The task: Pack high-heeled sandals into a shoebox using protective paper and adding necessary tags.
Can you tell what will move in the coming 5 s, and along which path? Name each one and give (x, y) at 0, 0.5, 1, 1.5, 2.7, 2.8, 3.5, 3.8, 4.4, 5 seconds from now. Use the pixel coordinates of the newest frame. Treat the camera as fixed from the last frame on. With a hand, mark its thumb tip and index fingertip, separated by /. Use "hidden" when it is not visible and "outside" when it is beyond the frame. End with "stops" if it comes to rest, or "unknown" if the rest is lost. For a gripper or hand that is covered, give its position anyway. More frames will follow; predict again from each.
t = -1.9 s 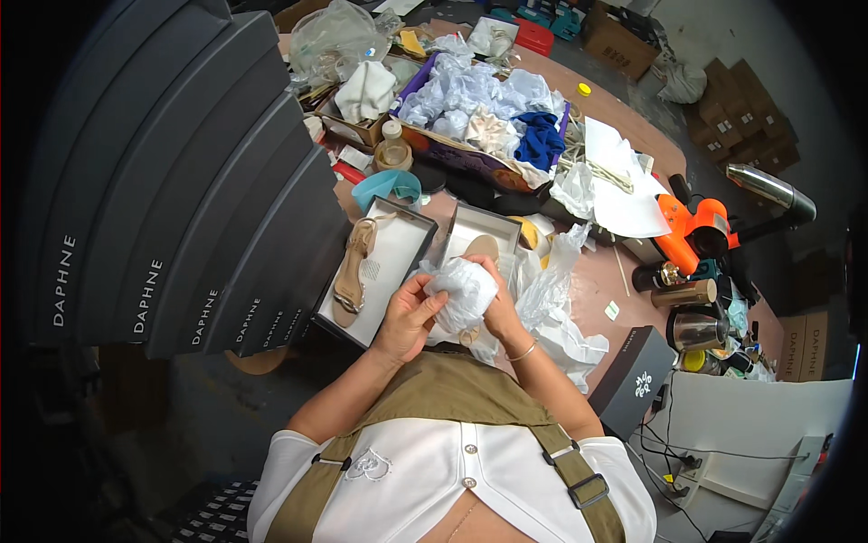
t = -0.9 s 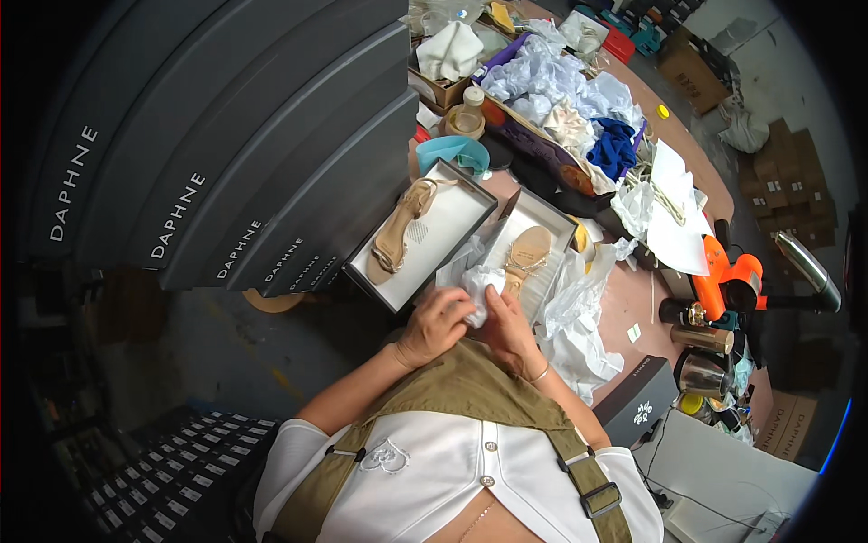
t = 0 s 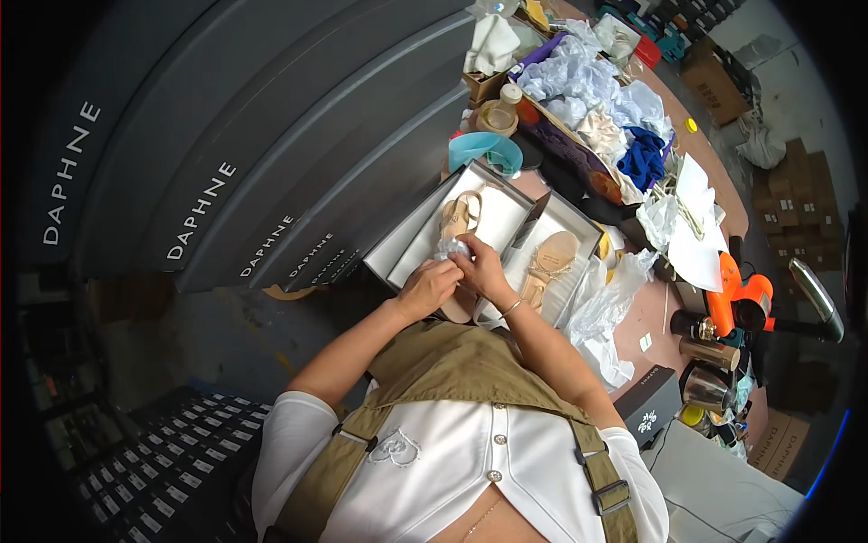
beige high-heeled sandal: (454, 251) (444, 254) (435, 258) (428, 256) (445, 251) stops
white tissue paper wad: (452, 251) (444, 286) (440, 289) stops
white tissue paper wad: (604, 301) (604, 301) (604, 301) (604, 301) (580, 303) (574, 316) (568, 289) (570, 279) (554, 285) (539, 295)
left hand: (454, 284)/(459, 276) (440, 294)/(443, 279) (432, 307)/(441, 273) (435, 304)/(440, 272) (553, 304)/(564, 296) (550, 301)/(562, 293) (547, 297)/(555, 288) (511, 266)/(523, 259) (528, 279)/(533, 230) (526, 289)/(539, 273)
right hand: (454, 252)/(459, 238) (446, 297)/(443, 269) (452, 300)/(450, 273) (454, 301)/(452, 277) (625, 309)/(621, 298) (621, 319)/(615, 310) (594, 281)/(590, 272) (607, 288)/(604, 278) (597, 283)/(593, 271) (549, 324)/(556, 282)

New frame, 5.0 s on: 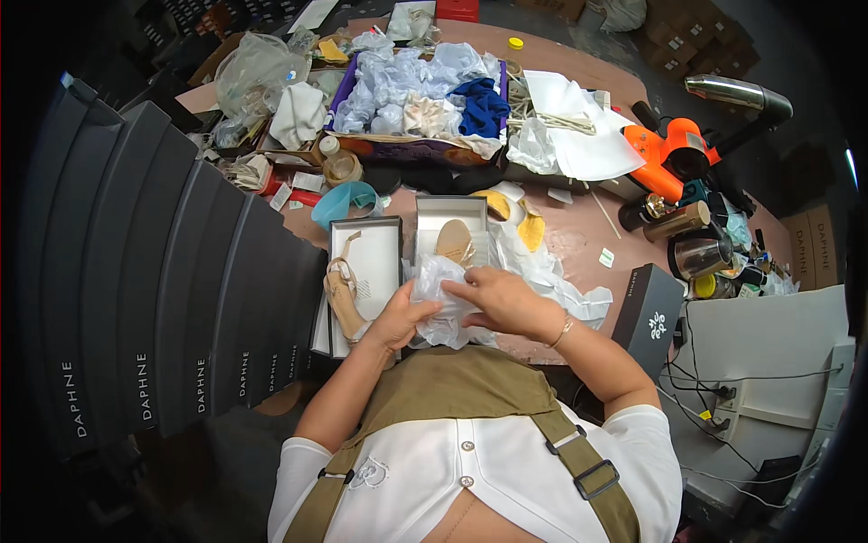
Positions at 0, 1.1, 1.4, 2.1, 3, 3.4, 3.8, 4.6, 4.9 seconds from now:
beige high-heeled sandal: (454, 247) (454, 247) (454, 247) (466, 284) (474, 280) (490, 303) (462, 306) (474, 311) (467, 308)
white tissue paper wad: (441, 296) (449, 283) (432, 298) (492, 366) (529, 358) (496, 264) (458, 293) (469, 343) (466, 321)
left hand: (431, 297)/(440, 274) (433, 295)/(444, 279) (435, 304)/(421, 282) (465, 278)/(474, 272) (451, 263)/(449, 259) (477, 288)/(489, 264) (438, 273)/(467, 279) (440, 277)/(489, 286) (427, 278)/(478, 283)
right hand: (471, 313)/(450, 275) (459, 279)/(450, 262) (444, 324)/(448, 276) (502, 370)/(494, 353) (529, 367)/(527, 341) (506, 294)/(506, 270) (465, 343)/(462, 302) (483, 357)/(472, 337) (478, 340)/(476, 311)

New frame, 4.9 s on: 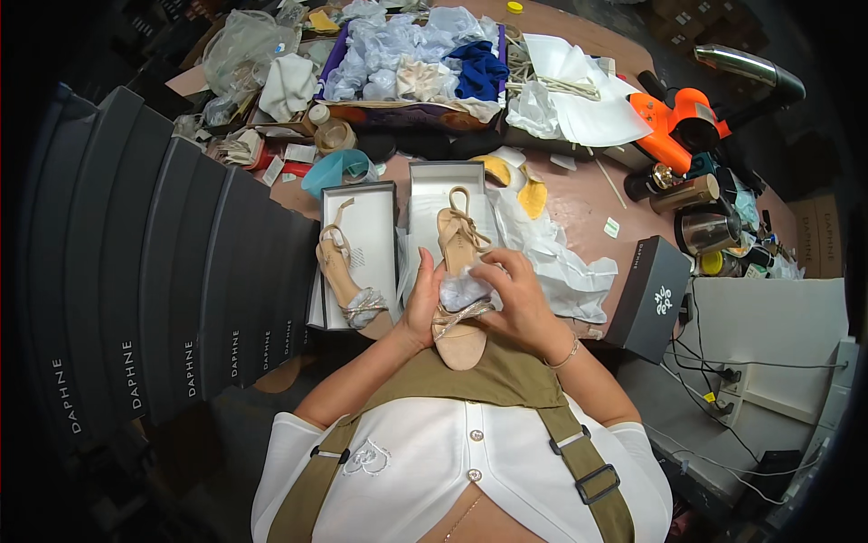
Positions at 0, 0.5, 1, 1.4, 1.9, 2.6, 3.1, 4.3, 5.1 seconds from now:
beige high-heeled sandal: (460, 278) (460, 285) (452, 272) (475, 266) (484, 265) (476, 272) (474, 269) (467, 265) (462, 291)
white tissue paper wad: (462, 292) (457, 323) (452, 308) (460, 307) (468, 305) (460, 316) (460, 308) (452, 292) (434, 298)
left hand: (420, 247)/(475, 252) (425, 250)/(481, 257) (406, 243)/(467, 246) (424, 236)/(483, 250) (440, 243)/(486, 244) (427, 242)/(481, 241) (429, 234)/(483, 242) (438, 222)/(484, 238) (467, 224)/(497, 268)
right hand: (474, 312)/(472, 282) (464, 330)/(459, 313) (467, 328)/(467, 291) (485, 332)/(485, 301) (485, 337)/(493, 317) (465, 345)/(473, 310) (469, 343)/(475, 301) (479, 314)/(479, 297) (505, 316)/(491, 253)

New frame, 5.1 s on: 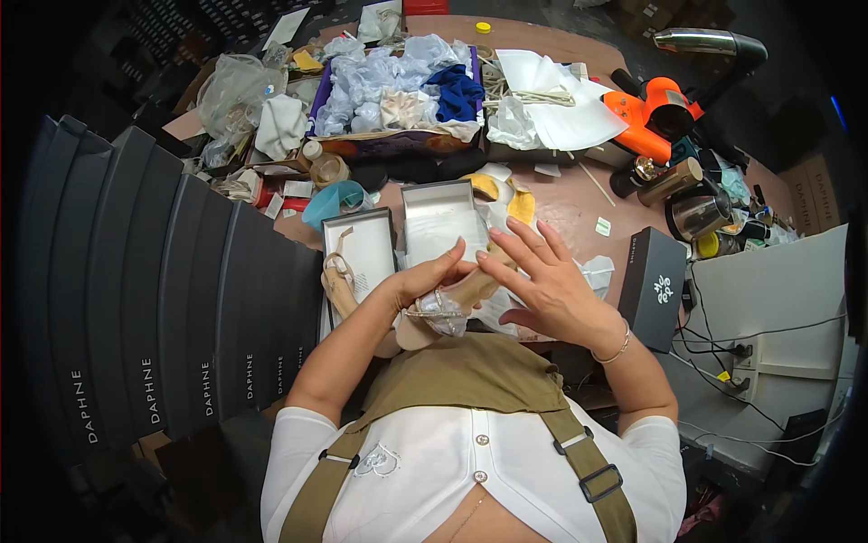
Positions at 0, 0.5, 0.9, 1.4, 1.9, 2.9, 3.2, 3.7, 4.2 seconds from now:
beige high-heeled sandal: (458, 296) (493, 281) (510, 292) (516, 299) (489, 282) (653, 321) (666, 317) (640, 283) (523, 300)
white tissue paper wad: (437, 311) (492, 266) (514, 273) (514, 285) (486, 270) hidden hidden hidden (521, 264)
white shoe dust bag: (593, 276) (593, 276) (593, 276) (593, 276) (593, 276) (593, 276) (581, 295) (498, 103) (514, 225)
left hand: (460, 237)/(494, 277) (487, 301)/(466, 273) (512, 293)/(509, 269) (515, 297)/(509, 270) (484, 297)/(493, 287) (612, 263)/(606, 255) (589, 284)/(578, 285) (427, 131)/(426, 124) (460, 244)/(474, 205)
right hand: (505, 319)/(483, 259) (498, 323)/(527, 271) (511, 332)/(535, 286) (524, 339)/(531, 292) (492, 329)/(512, 279) (655, 369)/(642, 336) (667, 373)/(657, 338) (647, 338)/(625, 301) (575, 353)/(546, 305)

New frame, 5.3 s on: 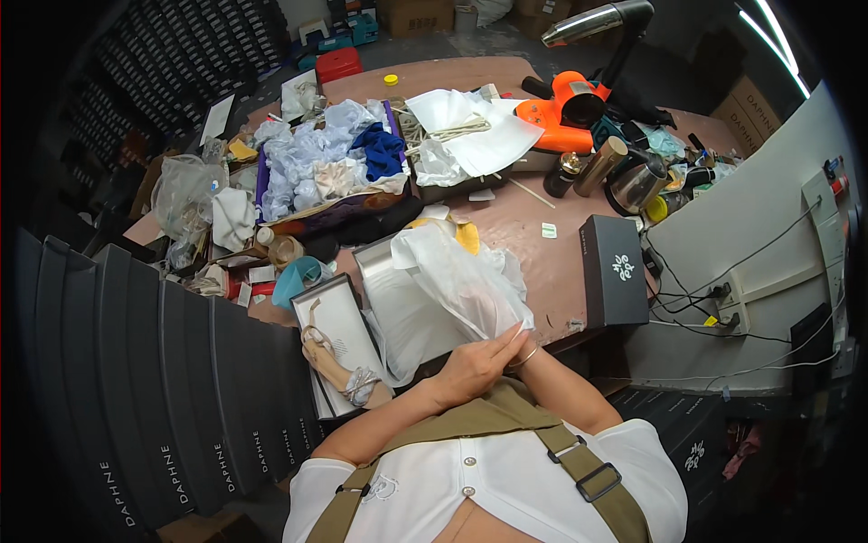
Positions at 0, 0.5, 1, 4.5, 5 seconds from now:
beige high-heeled sandal: (468, 292) (424, 291) hidden hidden hidden
white shoe dust bag: (458, 282) (419, 278) (537, 285) hidden hidden
white shoe dust bag: (505, 269) (505, 269) (505, 269) (492, 274) (442, 291)
translucent protective sheet: (411, 323) (411, 323) (411, 323) (445, 295) (407, 311)
left hand: (501, 362)/(525, 334) (396, 307)/(397, 296) (398, 322)/(369, 306) (435, 327)/(426, 299) (408, 324)/(404, 311)
right hand: (490, 267)/(473, 259) (415, 351)/(409, 324) (535, 287)/(526, 275) (509, 271)/(513, 265) (457, 343)/(442, 319)

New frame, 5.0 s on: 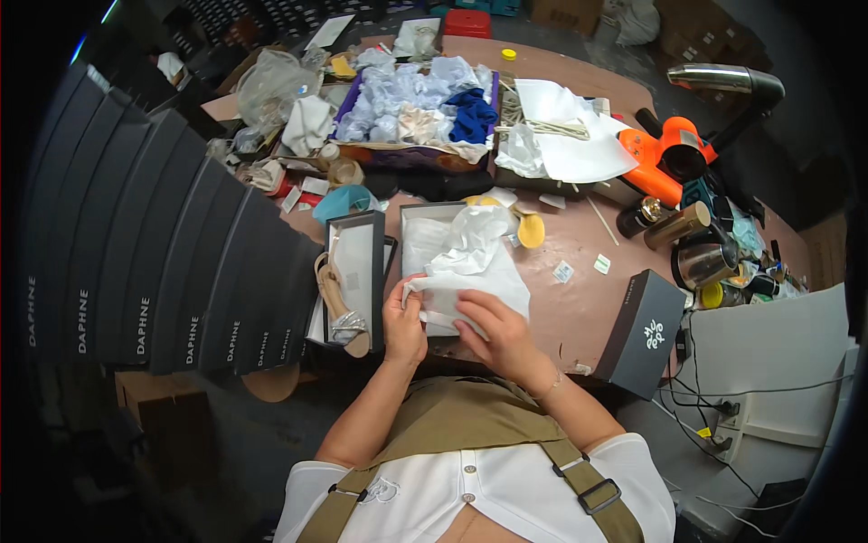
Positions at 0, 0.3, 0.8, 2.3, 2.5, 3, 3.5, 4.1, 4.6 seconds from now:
beige high-heeled sandal: (336, 304) (336, 304) (341, 300) (418, 340) (411, 342) (385, 334) (347, 365) (327, 372) hidden
white shoe dust bag: (468, 271) (410, 352) (338, 409) (374, 307) (371, 302) (377, 324) (350, 359) (336, 364) (365, 386)
left hand: (425, 289)/(427, 276) (376, 369)/(376, 338) (313, 411)/(315, 396) (364, 330)/(369, 312) (367, 324)/(369, 309) (379, 380)/(380, 358) (320, 351)/(326, 339) (295, 359)/(301, 350) (318, 385)/(347, 382)
right hand: (460, 328)/(455, 298) (411, 376)/(397, 355) (336, 309)/(330, 288) (441, 348)/(422, 352) (430, 348)/(413, 355) (398, 331)/(384, 325) (387, 370)/(371, 328) (384, 350)/(365, 338) (311, 447)/(302, 445)

